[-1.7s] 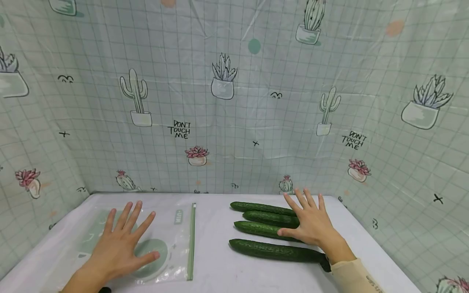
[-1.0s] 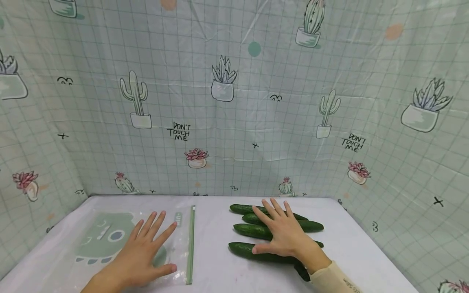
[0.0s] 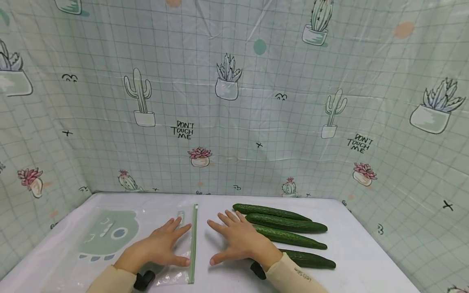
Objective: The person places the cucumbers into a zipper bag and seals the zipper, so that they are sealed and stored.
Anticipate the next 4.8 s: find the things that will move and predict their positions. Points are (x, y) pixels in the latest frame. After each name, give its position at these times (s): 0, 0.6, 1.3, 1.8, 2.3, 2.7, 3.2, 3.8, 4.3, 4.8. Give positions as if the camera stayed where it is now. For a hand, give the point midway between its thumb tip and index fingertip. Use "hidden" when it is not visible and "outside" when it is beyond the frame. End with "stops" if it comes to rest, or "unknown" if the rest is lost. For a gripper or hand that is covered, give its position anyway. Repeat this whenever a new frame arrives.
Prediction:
right hand: (211, 238) (199, 241) (195, 241) stops

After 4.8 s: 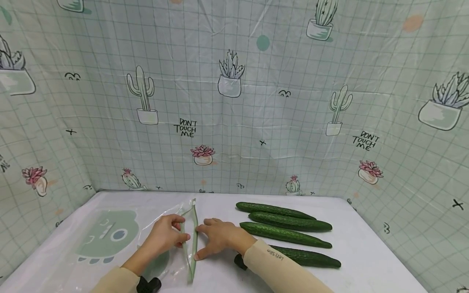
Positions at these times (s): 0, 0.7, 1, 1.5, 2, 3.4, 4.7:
dark green cucumber: (290, 256) (290, 256) (290, 256) (290, 256) (290, 256) (290, 256) (275, 257)
left hand: (191, 227) (187, 233) (188, 233) (185, 231) (189, 228) (194, 235) (195, 238)
right hand: (198, 240) (197, 241) (195, 240) (196, 243) (202, 247) (255, 239) (254, 252)

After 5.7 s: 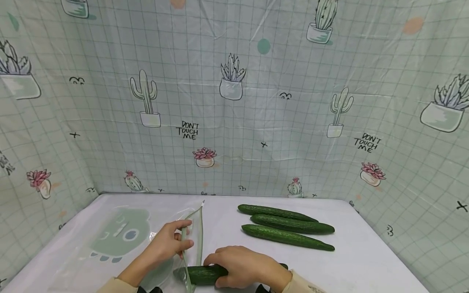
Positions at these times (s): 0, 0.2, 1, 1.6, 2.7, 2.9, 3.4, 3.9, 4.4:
dark green cucumber: (231, 275) (231, 274) (231, 272) (205, 270) (203, 270) (196, 268) (177, 266) (171, 271) (168, 268)
left hand: (196, 230) (196, 230) (196, 230) (194, 226) (193, 225) stops
right hand: (213, 273) (211, 272) (237, 269) (212, 267) (235, 268) (230, 266) (208, 264) (212, 272) (212, 264)

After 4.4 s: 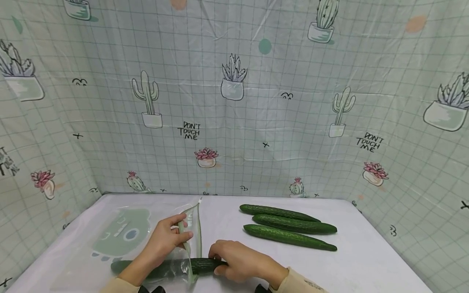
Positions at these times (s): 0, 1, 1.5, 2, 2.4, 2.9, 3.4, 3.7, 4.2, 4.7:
dark green cucumber: (170, 268) (155, 267) (151, 269) (146, 269) (145, 267) (133, 270) (134, 267) (134, 267) (129, 267) (126, 267)
right hand: (214, 264) (203, 265) (204, 263) (198, 264) (199, 267) (194, 264) (196, 264) (195, 263) (192, 258) (189, 255)

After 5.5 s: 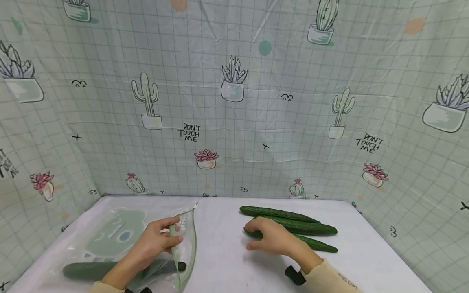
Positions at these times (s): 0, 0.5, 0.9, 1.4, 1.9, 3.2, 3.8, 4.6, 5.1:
lighter green cucumber: (291, 240) (290, 238) (291, 238) (291, 239) (290, 241) (207, 256) (207, 256) (194, 253) (172, 253)
right hand: (247, 235) (271, 228) (274, 232) (279, 236) (277, 237) (196, 255) (223, 257) (217, 251) (196, 253)

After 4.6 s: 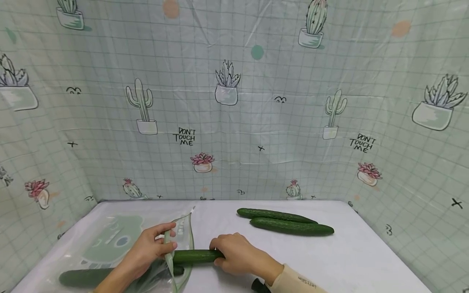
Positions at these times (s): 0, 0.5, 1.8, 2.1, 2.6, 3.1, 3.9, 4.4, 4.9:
lighter green cucumber: (191, 256) (169, 257) (164, 258) (154, 258) (143, 258) (134, 259) (129, 259) stops
right hand: (214, 254) (193, 256) (212, 259) (202, 260) (191, 260) (184, 262) (190, 256) (227, 237) (252, 229)

